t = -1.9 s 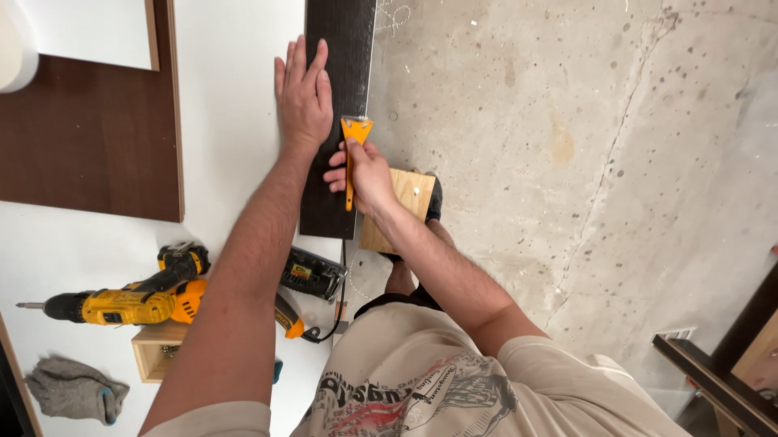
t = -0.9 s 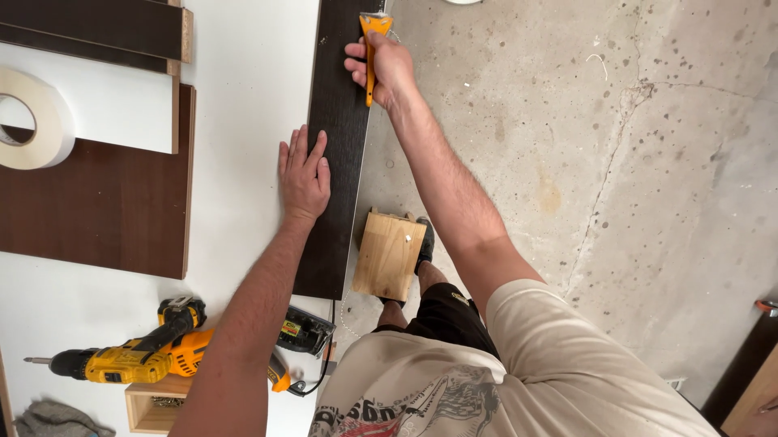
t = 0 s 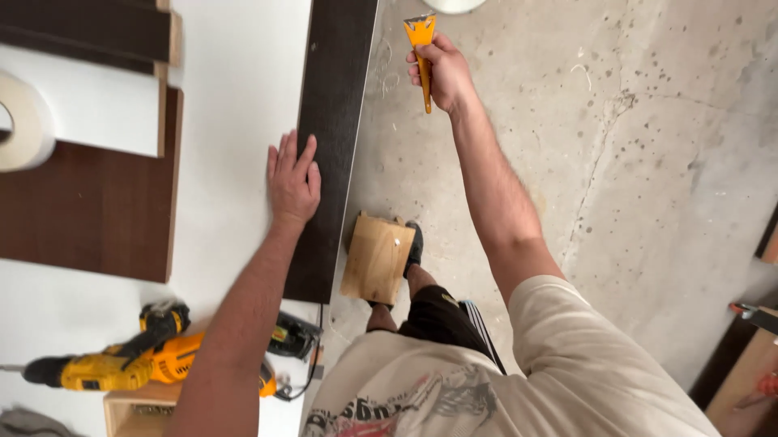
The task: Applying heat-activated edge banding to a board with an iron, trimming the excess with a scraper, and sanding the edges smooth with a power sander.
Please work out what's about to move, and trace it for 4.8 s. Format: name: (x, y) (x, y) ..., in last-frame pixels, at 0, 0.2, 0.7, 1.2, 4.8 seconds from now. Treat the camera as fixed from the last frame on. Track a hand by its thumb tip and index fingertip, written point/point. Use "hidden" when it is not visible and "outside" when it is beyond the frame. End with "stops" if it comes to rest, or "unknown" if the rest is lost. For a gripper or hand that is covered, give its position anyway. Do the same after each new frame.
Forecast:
yellow scraper: (423, 55) (423, 92) (442, 152) (450, 158) (195, 227)
left hand: (311, 165)/(312, 140) (309, 165)/(310, 140) (309, 165)/(310, 138) (309, 163)/(310, 137) (306, 162)/(297, 145)
right hand: (420, 47)/(418, 50) (421, 82)/(415, 83) (452, 112)/(433, 137) (456, 123)/(451, 122) (196, 279)/(203, 286)

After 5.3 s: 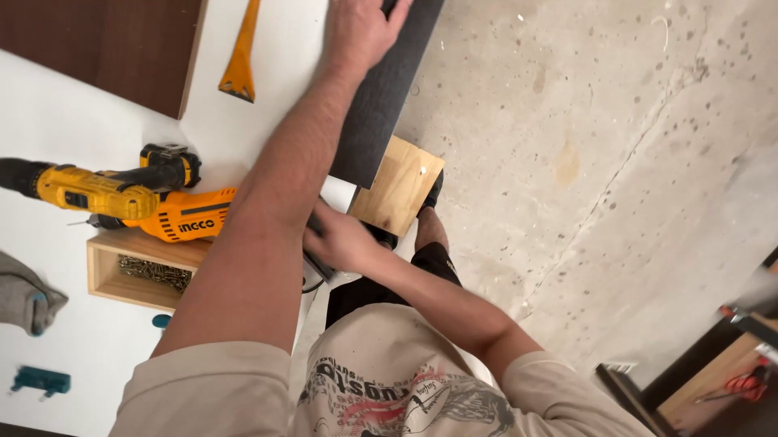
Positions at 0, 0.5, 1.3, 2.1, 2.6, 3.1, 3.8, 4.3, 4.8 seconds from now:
black sander: (315, 249) (394, 165) outside outside outside outside (414, 103) (391, 176) (413, 89)
right hand: (314, 231)/(318, 225) (412, 149)/(415, 130) outside outside outside outside (420, 112)/(426, 92) (399, 155)/(412, 134) (423, 82)/(433, 63)

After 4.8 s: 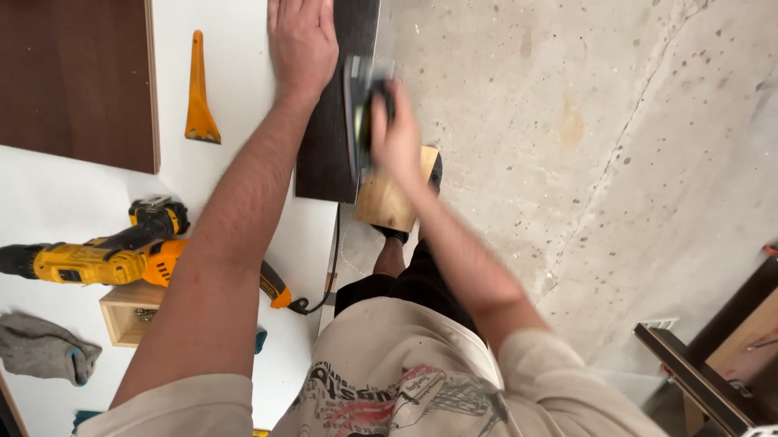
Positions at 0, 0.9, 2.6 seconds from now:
black sander: (367, 115) outside (301, 258)
right hand: (380, 104)/(388, 82) outside (294, 144)/(304, 149)

